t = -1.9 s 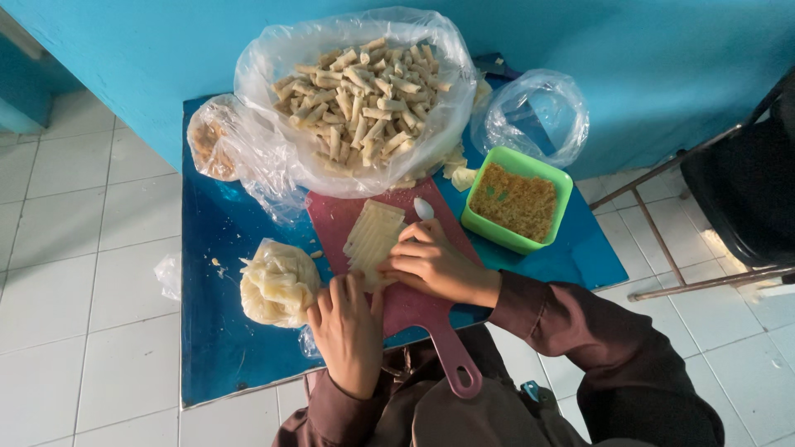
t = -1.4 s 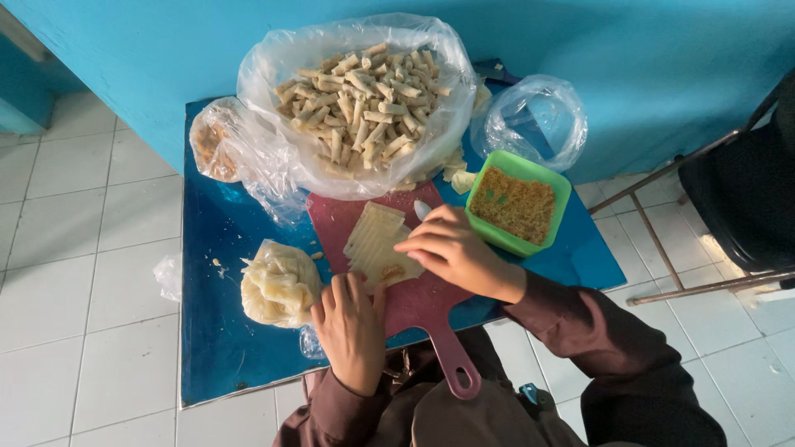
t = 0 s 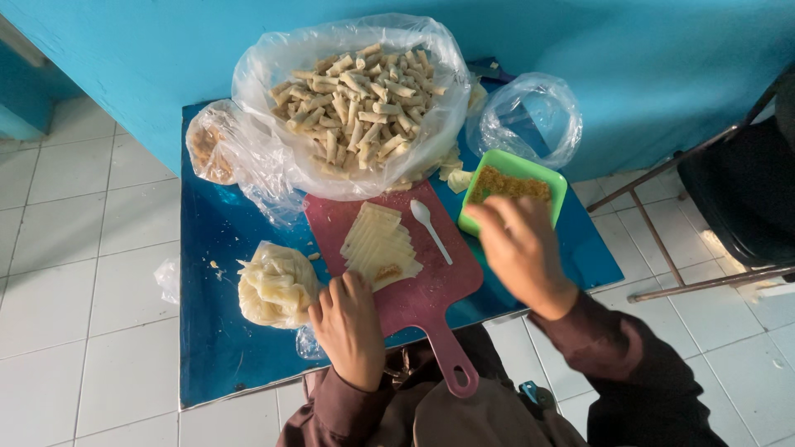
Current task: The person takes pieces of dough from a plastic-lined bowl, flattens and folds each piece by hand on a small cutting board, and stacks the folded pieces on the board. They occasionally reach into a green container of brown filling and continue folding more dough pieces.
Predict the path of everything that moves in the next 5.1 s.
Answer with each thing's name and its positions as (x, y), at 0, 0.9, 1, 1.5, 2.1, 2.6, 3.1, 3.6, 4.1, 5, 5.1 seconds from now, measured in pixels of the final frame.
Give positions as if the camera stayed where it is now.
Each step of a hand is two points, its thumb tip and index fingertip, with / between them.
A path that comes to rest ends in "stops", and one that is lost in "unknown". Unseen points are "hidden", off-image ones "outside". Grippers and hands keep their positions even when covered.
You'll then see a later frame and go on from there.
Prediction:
left hand: (364, 282)/(355, 282) (383, 276)/(379, 266) (383, 276)/(380, 268) (387, 279)/(382, 263) (378, 284)/(375, 264) (374, 292)/(381, 272) (379, 278)/(374, 268) (377, 271)/(375, 264) (376, 281)/(377, 262) (374, 264)/(371, 252) (375, 266)/(370, 255)
right hand: (484, 226)/(472, 214) (412, 271)/(418, 261) (412, 269)/(417, 261) (400, 277)/(398, 258) (404, 282)/(385, 271) (400, 278)/(389, 269) (392, 272)/(392, 264) (391, 269)/(390, 257) (396, 278)/(392, 266) (397, 264)/(388, 252) (397, 266)/(388, 253)

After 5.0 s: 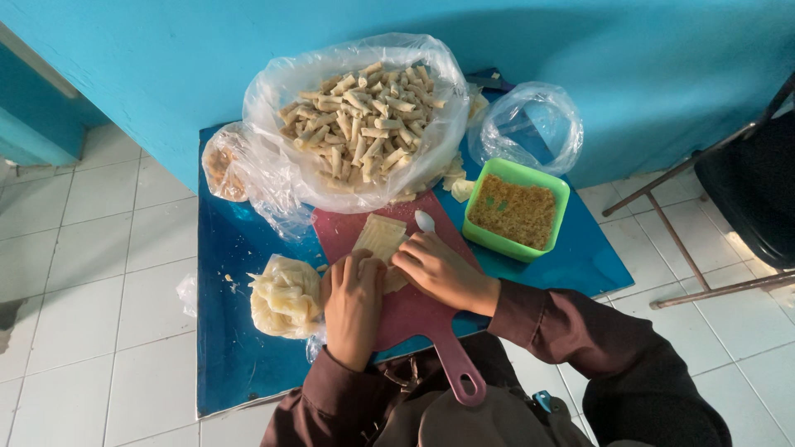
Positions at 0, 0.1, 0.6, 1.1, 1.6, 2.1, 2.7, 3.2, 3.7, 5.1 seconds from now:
left hand: (383, 274)/(379, 262) (384, 276)/(378, 266) (379, 282)/(380, 261) (377, 278)/(379, 262) (379, 288)/(378, 265) (379, 287)/(368, 268) (377, 294)/(363, 283) (370, 289)/(355, 290) (373, 286)/(361, 273) (371, 282)/(362, 274)
right hand: (406, 273)/(397, 262) (406, 276)/(397, 263) (407, 275)/(395, 258) (402, 269)/(397, 258) (406, 275)/(401, 261) (398, 268)/(399, 256) (490, 187)/(500, 185) (511, 223)/(509, 219) (477, 206)/(481, 203) (405, 266)/(409, 259)

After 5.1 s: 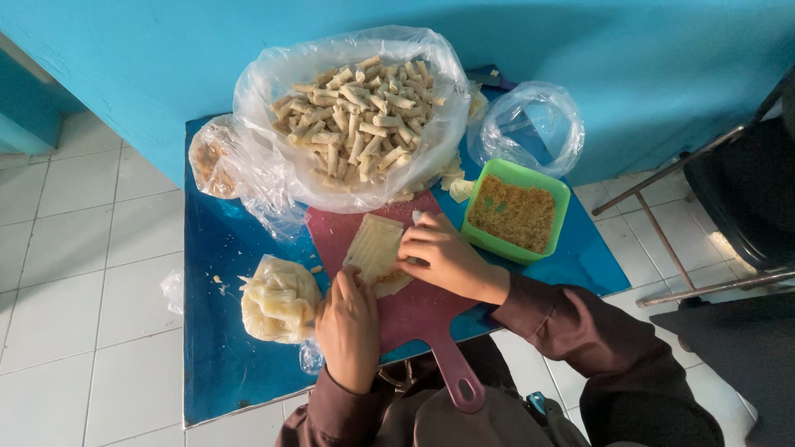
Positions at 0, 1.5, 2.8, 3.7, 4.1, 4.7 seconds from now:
left hand: (365, 283)/(356, 273) (372, 271)/(364, 262) (386, 296)/(376, 278) (381, 279)/(375, 270) stops
right hand: (400, 266)/(404, 259) (416, 262)/(418, 255) (411, 284)/(395, 277) (396, 272)/(391, 264) (402, 274)/(393, 264) (402, 276)/(392, 265)

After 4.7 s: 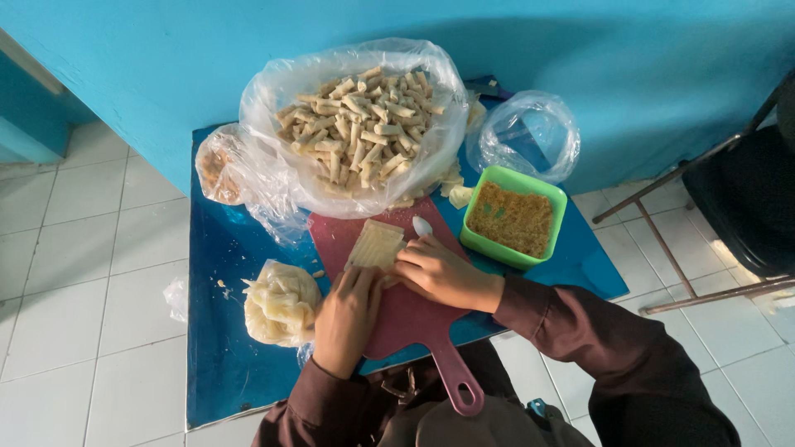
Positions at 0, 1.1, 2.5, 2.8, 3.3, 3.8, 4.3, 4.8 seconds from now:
thin pale dough wrapper: (388, 273) (385, 267) (386, 229) hidden hidden hidden hidden hidden
left hand: (378, 282)/(376, 273) (373, 288)/(373, 262) (375, 294)/(375, 274) (372, 296)/(373, 269) (363, 288)/(354, 280) (365, 279)/(356, 274) (369, 281)/(359, 274) (375, 281)/(359, 271)
right hand: (403, 282)/(393, 271) (396, 274)/(394, 263) (396, 238)/(394, 226) (432, 151)/(434, 131) (505, 222)/(516, 224) (501, 223)/(501, 216) (477, 199)/(481, 197) (381, 275)/(377, 264)

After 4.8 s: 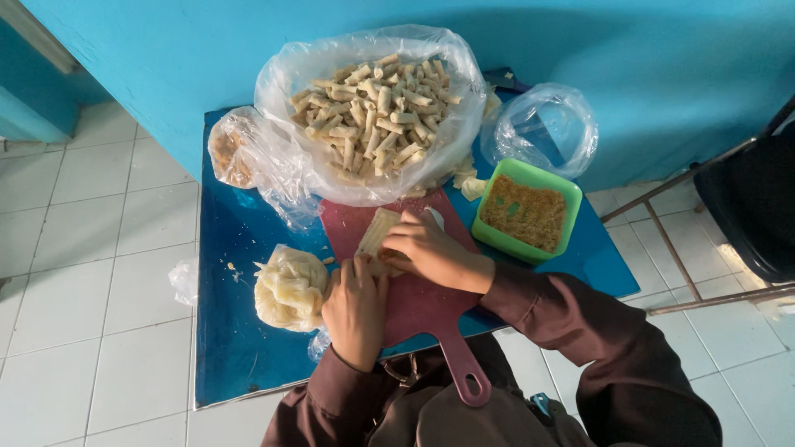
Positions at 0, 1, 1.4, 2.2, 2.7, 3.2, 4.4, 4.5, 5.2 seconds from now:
left hand: (382, 271)/(366, 261) (381, 260)/(375, 251) (388, 260)/(382, 250) (398, 263)/(389, 240) (396, 267)/(385, 244) (395, 264)/(380, 242) (387, 271)/(382, 265) (385, 265)/(379, 259) (383, 261)/(383, 258)
right hand: (388, 265)/(384, 255) (394, 259)/(403, 250) (419, 249)/(421, 241) (405, 259)/(405, 244) (404, 258)/(402, 242) (399, 263)/(389, 243) (404, 282)/(392, 260) (402, 280)/(392, 259) (398, 261)/(401, 251)

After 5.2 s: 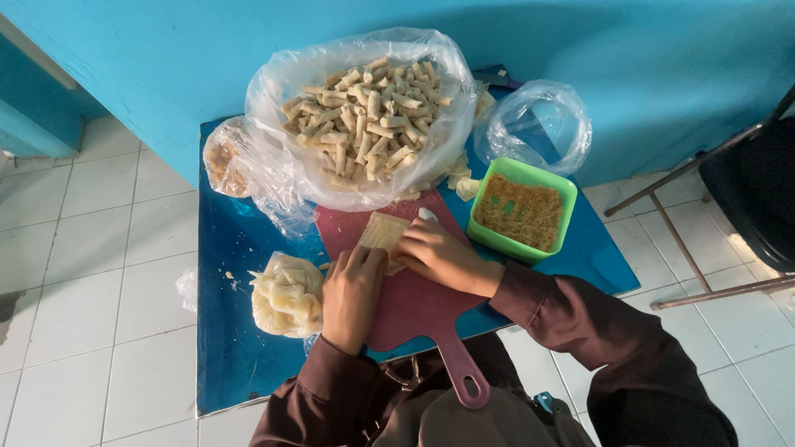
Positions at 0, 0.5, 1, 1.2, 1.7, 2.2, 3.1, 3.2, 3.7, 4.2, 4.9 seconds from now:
thin pale dough wrapper: (391, 257) (390, 258) (386, 251) (385, 245) (388, 248) (388, 250) (391, 234) (391, 229) (391, 216) hidden hidden
left hand: (382, 264)/(382, 261) (383, 274)/(386, 265) (382, 262)/(379, 256) (380, 258)/(377, 250) (382, 261)/(377, 249) (384, 261)/(376, 251) (379, 262)/(369, 227) (381, 266)/(361, 225) (386, 266)/(358, 232) (381, 269)/(374, 259) (380, 272)/(360, 276)
right hand: (398, 263)/(400, 253) (403, 273)/(395, 259) (401, 262)/(397, 252) (397, 261)/(395, 252) (395, 264)/(397, 250) (395, 261)/(399, 250) (408, 250)/(395, 236) (400, 248)/(391, 234) (398, 226)/(399, 214) (507, 182)/(504, 181) (519, 222)/(517, 219)

